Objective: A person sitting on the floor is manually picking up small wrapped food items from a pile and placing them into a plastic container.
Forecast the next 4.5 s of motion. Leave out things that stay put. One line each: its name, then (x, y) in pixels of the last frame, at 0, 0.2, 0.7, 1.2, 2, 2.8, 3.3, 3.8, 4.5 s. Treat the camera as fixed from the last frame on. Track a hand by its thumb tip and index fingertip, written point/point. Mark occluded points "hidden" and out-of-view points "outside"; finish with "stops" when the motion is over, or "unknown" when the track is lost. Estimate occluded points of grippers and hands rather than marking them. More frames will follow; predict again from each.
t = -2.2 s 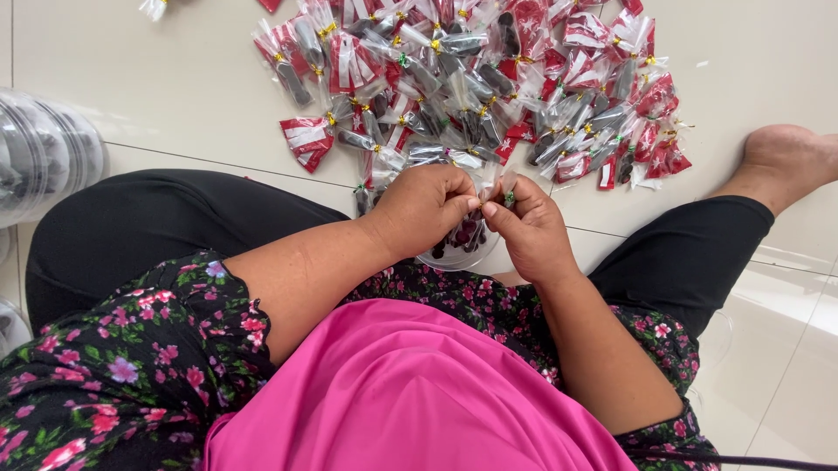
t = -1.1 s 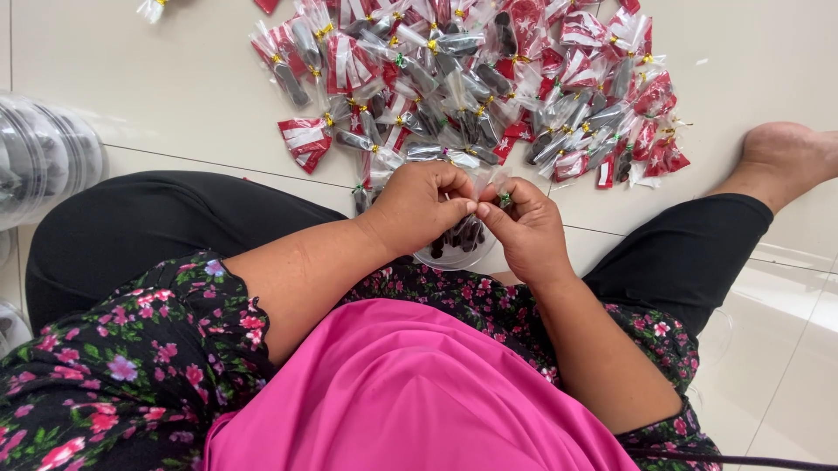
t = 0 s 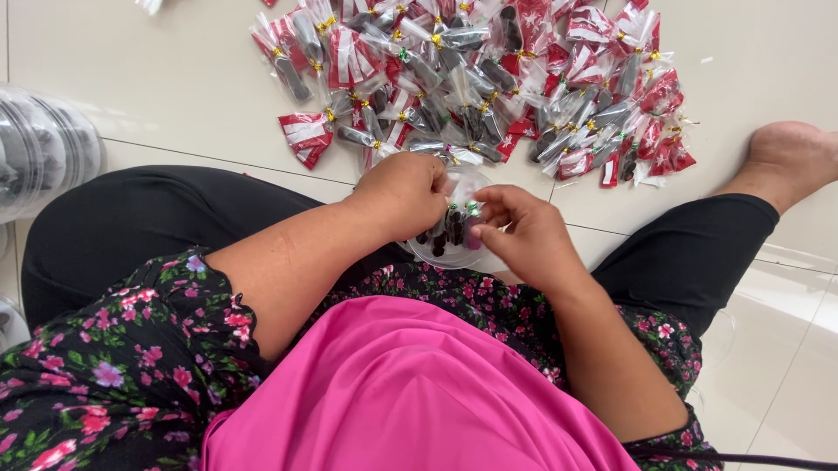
dark wrapped snack with green tie: (471, 220) (462, 226) (443, 232) stops
dark wrapped snack with gold tie: hidden hidden hidden hidden hidden hidden (493, 160) (476, 189) (483, 222)
left hand: (437, 197)/(439, 200) (427, 209)/(426, 211) (424, 198)/(424, 169) (429, 202)/(411, 207) (443, 230)/(437, 219) (451, 246)/(444, 236) (450, 189)/(456, 181) (474, 186)/(476, 172) (455, 190)/(459, 181)
right hand: (476, 235)/(473, 199) (469, 241)/(467, 204) (500, 224)/(494, 208) (492, 215)/(481, 197) (508, 205)/(495, 195) (508, 174)/(509, 157) (521, 173)/(519, 164) (489, 201)/(487, 187) (498, 241)/(499, 228)

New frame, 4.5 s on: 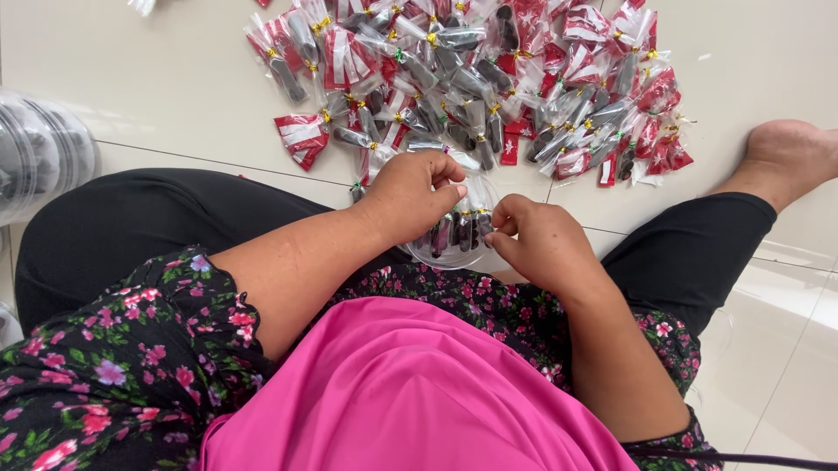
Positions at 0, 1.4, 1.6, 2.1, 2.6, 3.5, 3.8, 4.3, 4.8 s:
round clear plastic container: (450, 222) (450, 222) (450, 222) (450, 222) (451, 222) (493, 193) (493, 150) (497, 124) (497, 152)
round clear plastic lid: hidden hidden hidden hidden hidden hidden hidden (499, 125) (654, 233)
dark wrapped snack with green tie: (443, 230) (443, 230) (443, 230) (443, 230) (443, 230) (481, 210) (481, 168) (482, 149) (484, 172)
left hand: (456, 192)/(460, 183) (445, 189)/(453, 181) (445, 190)/(453, 179) (439, 170)/(442, 167) (443, 180)/(442, 172) (452, 172)/(447, 155) (440, 135)/(443, 126) (434, 130)/(437, 97) (439, 148)/(446, 126)
right hand: (498, 243)/(499, 230) (469, 245)/(457, 206) (474, 242)/(461, 205) (523, 211)/(516, 193) (508, 211)/(502, 195) (558, 193)/(542, 180) (552, 176)/(540, 174) (552, 178)/(552, 173) (719, 149)/(673, 116)

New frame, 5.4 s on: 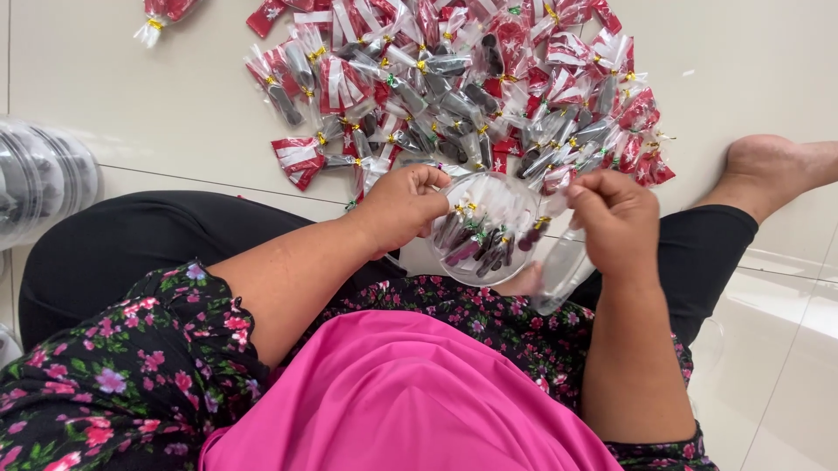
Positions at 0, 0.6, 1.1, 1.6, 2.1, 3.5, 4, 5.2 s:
round clear plastic container: (484, 229) (488, 221) (481, 175) (471, 196) (458, 181) (465, 199) (465, 201) (486, 237)
round clear plastic lid: (563, 270) (564, 279) (663, 155) (474, 195) (458, 180) (469, 198) (468, 199) (490, 229)
dark wrapped snack with green tie: (466, 245) (470, 236) (467, 194) (443, 216) (436, 200) hidden hidden hidden
left hand: (444, 207)/(449, 190) (441, 198)/(447, 185) (424, 170)/(441, 156) (412, 163)/(443, 151) (396, 149)/(421, 142) (412, 150)/(431, 154) (413, 149)/(434, 155) (421, 162)/(447, 158)
right hand: (576, 192)/(569, 191) (585, 184)/(558, 186) (670, 164)/(678, 158) (529, 190)/(550, 172) (454, 248)/(489, 167) (450, 263)/(474, 174) (450, 263)/(472, 178) (425, 312)/(509, 184)

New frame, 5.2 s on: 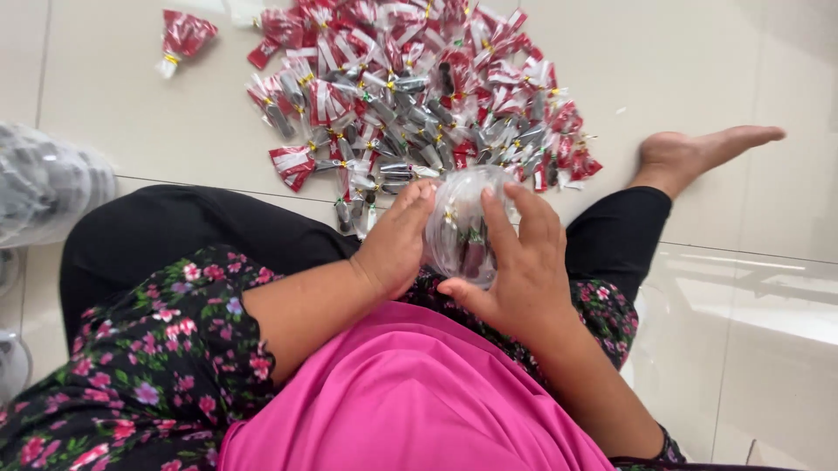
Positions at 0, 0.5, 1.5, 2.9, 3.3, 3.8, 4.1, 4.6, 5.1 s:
round clear plastic container: (471, 229) (477, 333) (492, 371) (491, 376) (497, 376) (499, 373) (496, 373) (501, 378) (499, 382)
round clear plastic lid: (474, 228) (482, 342) (499, 380) (497, 385) (503, 385) (504, 382) (501, 379) (504, 383) (502, 389)
left hand: (424, 190)/(441, 190) (420, 270)/(462, 275) (438, 325)/(489, 342) (440, 333)/(484, 344) (448, 334)/(489, 335) (444, 327)/(491, 337) (448, 336)/(486, 332) (444, 330)/(493, 337) (442, 333)/(485, 332)
right hand: (434, 296)/(483, 195) (491, 430)/(458, 353) (471, 456)/(478, 353) (477, 450)/(483, 352) (480, 439)/(503, 341) (522, 445)/(493, 387) (470, 428)/(504, 321) (503, 421)/(521, 332) (532, 442)/(487, 403)

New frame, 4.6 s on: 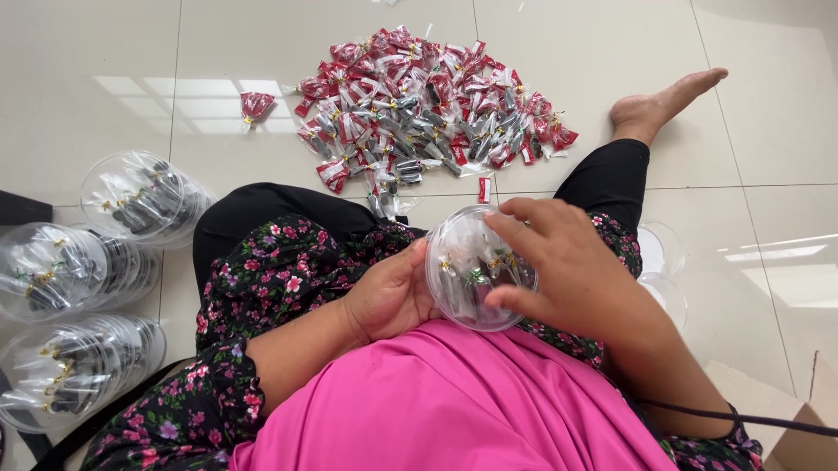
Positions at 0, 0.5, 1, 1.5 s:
right hand: (489, 301)/(486, 217) (517, 312)/(468, 283) (486, 331)/(440, 273) (462, 328)/(462, 222)

